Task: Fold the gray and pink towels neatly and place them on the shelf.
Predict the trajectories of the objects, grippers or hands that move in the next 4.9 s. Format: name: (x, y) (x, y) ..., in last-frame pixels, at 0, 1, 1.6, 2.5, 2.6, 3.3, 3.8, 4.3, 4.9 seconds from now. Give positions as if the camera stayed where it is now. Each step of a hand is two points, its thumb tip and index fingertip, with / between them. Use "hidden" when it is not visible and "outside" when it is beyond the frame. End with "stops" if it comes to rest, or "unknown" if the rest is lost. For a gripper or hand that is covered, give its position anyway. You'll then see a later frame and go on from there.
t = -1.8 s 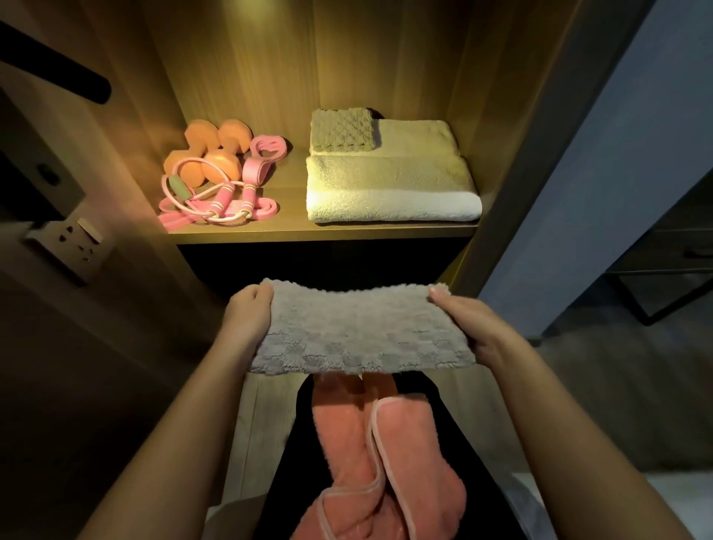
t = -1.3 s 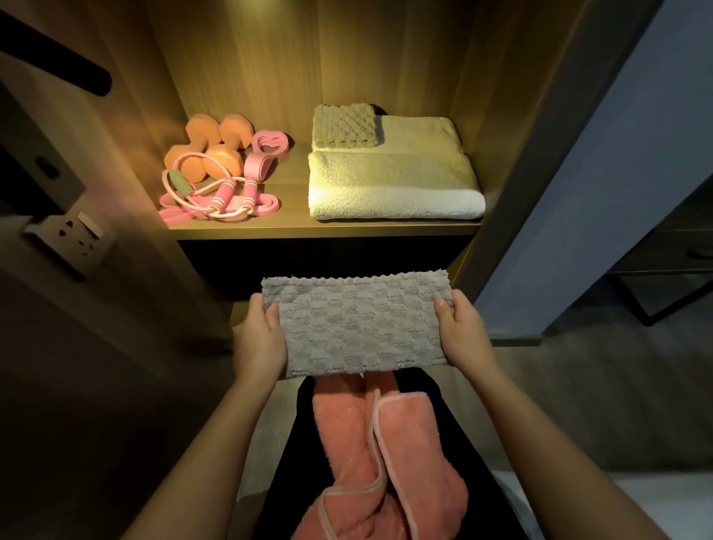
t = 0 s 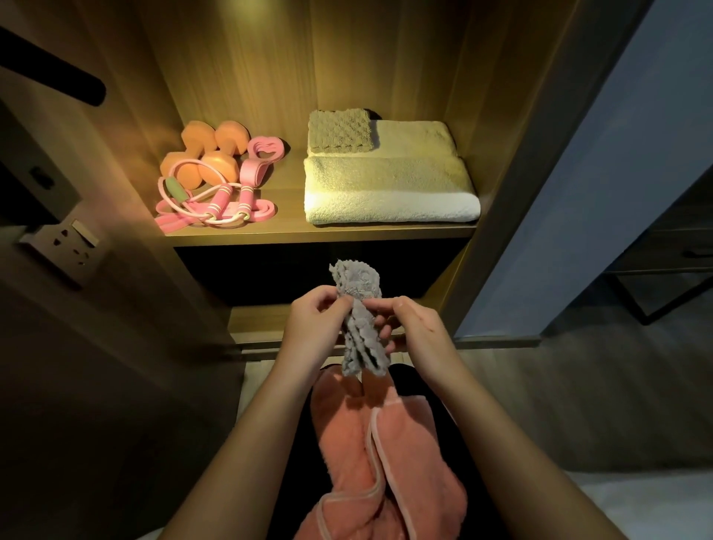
gray textured towel: (360, 317) (341, 307) (338, 316) (351, 282) (356, 281) (366, 278) (365, 188) (354, 171) (358, 175)
left hand: (350, 295)/(353, 307) (326, 270)/(322, 270) (315, 269)/(307, 280) (317, 242)/(319, 248) (321, 239)/(321, 242) (336, 237)/(344, 242) (328, 164)/(330, 175) (338, 156)/(323, 133) (344, 169)/(345, 161)
right hand: (392, 301)/(362, 303) (377, 313)/(388, 278) (369, 324)/(376, 327) (375, 290)/(385, 260) (380, 283)/(386, 259) (397, 253)/(383, 265) (395, 165)/(395, 181) (373, 149)/(377, 127) (399, 181)/(395, 162)

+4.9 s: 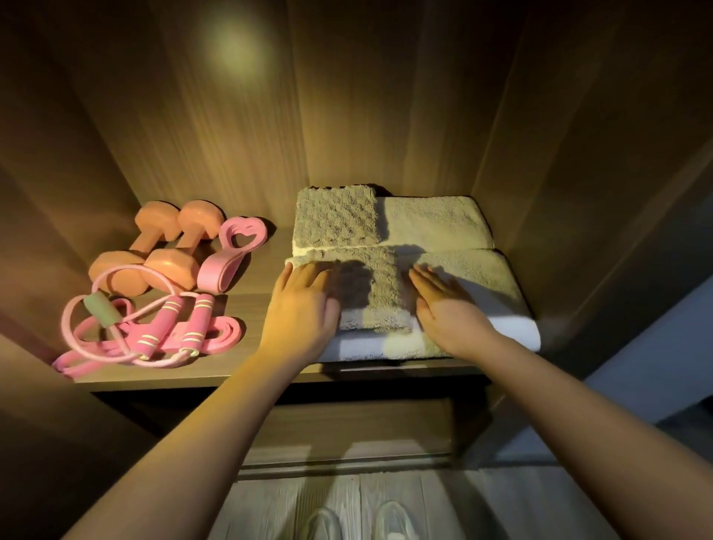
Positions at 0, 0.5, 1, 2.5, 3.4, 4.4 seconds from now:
gray textured towel: (359, 289) (348, 281) (365, 385) outside outside (313, 525)
left hand: (337, 291)/(338, 271) (328, 311)/(333, 288) (338, 352)/(336, 336) outside outside/(314, 508) (256, 357)/(239, 447)
right hand: (417, 296)/(410, 265) (391, 306)/(376, 275) (407, 332)/(403, 309) unknown

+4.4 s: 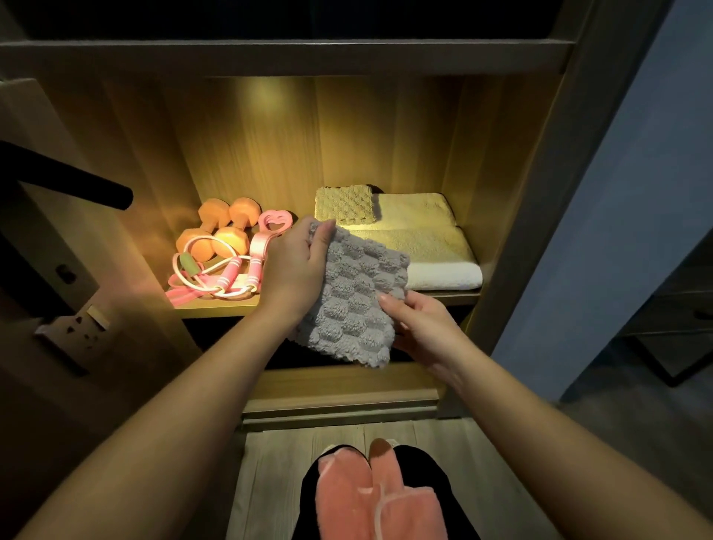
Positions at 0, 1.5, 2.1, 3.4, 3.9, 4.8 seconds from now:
gray textured towel: (349, 296) (368, 280) (359, 254) (361, 251) (366, 265) (358, 253)
left hand: (328, 219)/(324, 249) (343, 246)/(349, 251) (343, 235)/(334, 241) (341, 231)/(337, 244) (342, 249)/(351, 238) (333, 226)/(337, 242)
right hand: (373, 300)/(369, 303) (386, 249)/(380, 259) (376, 233)/(391, 234) (379, 230)/(384, 229) (391, 259)/(401, 236) (384, 241)/(379, 250)

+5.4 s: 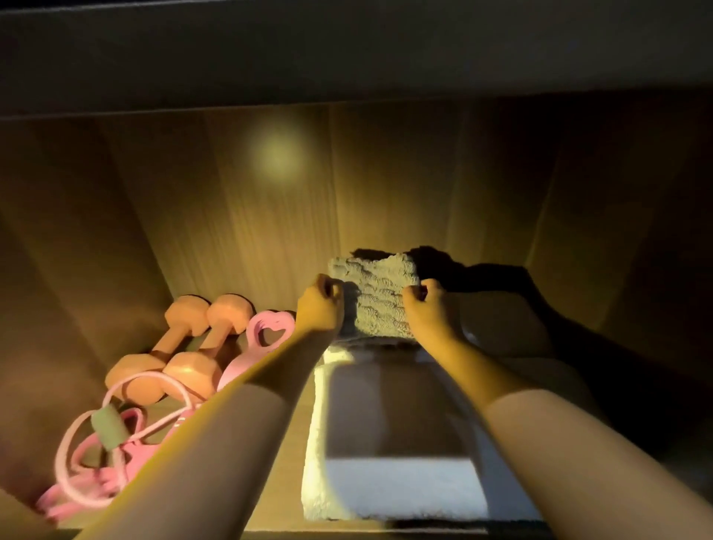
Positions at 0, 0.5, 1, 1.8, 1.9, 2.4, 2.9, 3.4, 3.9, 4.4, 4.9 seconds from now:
gray textured towel: (374, 297) (376, 305) (375, 314) (372, 326) stops
left hand: (332, 283)/(338, 287) (345, 291)/(332, 278) (369, 313)/(361, 289) (372, 524)/(339, 434) outside unknown
right hand: (410, 287)/(413, 297) (406, 298)/(423, 278) (384, 316)/(387, 292) (493, 487)/(498, 401) outside/(516, 517) unknown

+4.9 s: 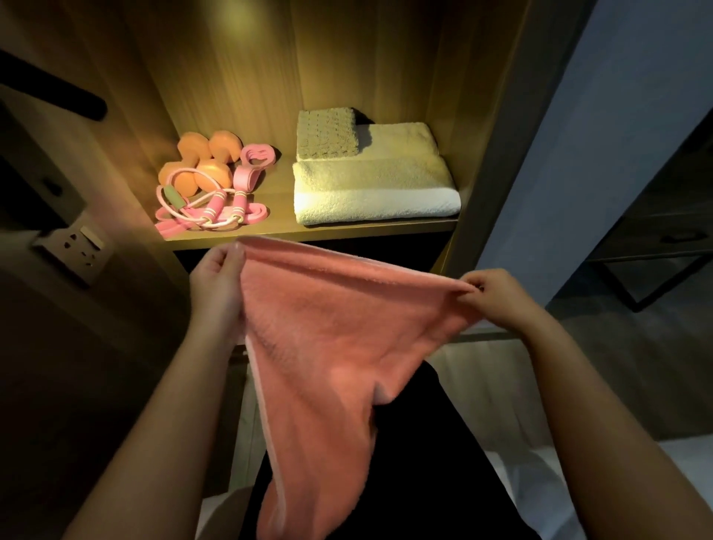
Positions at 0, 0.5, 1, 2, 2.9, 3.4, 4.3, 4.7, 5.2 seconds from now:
pink towel with white trim: (332, 362) (320, 201) (326, 131) (369, 429) (370, 432) (365, 440) (369, 453) (368, 451) (358, 410)
left hand: (236, 241)/(253, 248) outside outside (252, 330)/(263, 338) (303, 364)/(307, 371) (293, 367)/(296, 384) (272, 370)/(276, 379) (289, 377)/(289, 389) (258, 316)/(259, 304)
right hand: (457, 300)/(453, 302) outside/(513, 11) outside (456, 336)/(447, 338) (407, 338)/(404, 344) (422, 361)/(428, 375) (436, 356)/(435, 366) (430, 364)/(434, 379) (450, 316)/(444, 298)

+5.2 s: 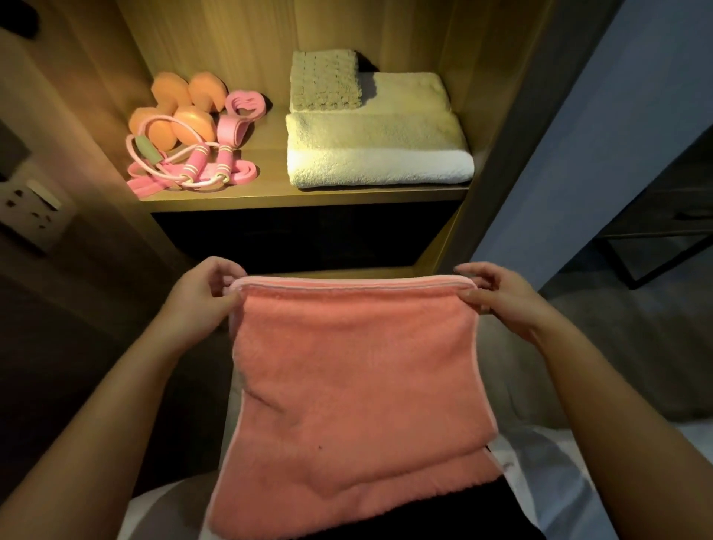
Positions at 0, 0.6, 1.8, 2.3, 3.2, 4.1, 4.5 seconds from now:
pink towel with white trim: (356, 395) (365, 221) (356, 211) (360, 324) (363, 441) (365, 408) (364, 410)
left hand: (246, 291)/(247, 277) (204, 80)/(210, 98) (181, 75)/(195, 101) (213, 298)/(226, 313) (255, 390)/(256, 405) (249, 346)/(257, 360) (257, 365)/(264, 377)
right hand: (460, 296)/(453, 276) (540, 98)/(523, 113) (518, 90)/(507, 113) (491, 296)/(485, 304) (455, 372)/(458, 382) (463, 341)/(456, 351) (452, 352)/(447, 358)

